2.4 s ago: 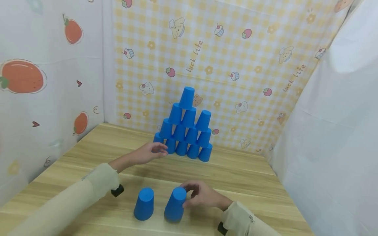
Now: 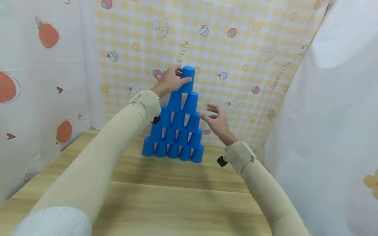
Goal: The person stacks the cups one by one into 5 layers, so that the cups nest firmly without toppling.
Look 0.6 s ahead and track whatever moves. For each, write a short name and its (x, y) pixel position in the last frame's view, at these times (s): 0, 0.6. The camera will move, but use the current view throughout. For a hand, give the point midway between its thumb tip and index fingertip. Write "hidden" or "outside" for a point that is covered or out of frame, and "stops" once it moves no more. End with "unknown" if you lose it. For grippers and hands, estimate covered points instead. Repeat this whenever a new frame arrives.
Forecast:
right hand: (202, 108) (196, 118)

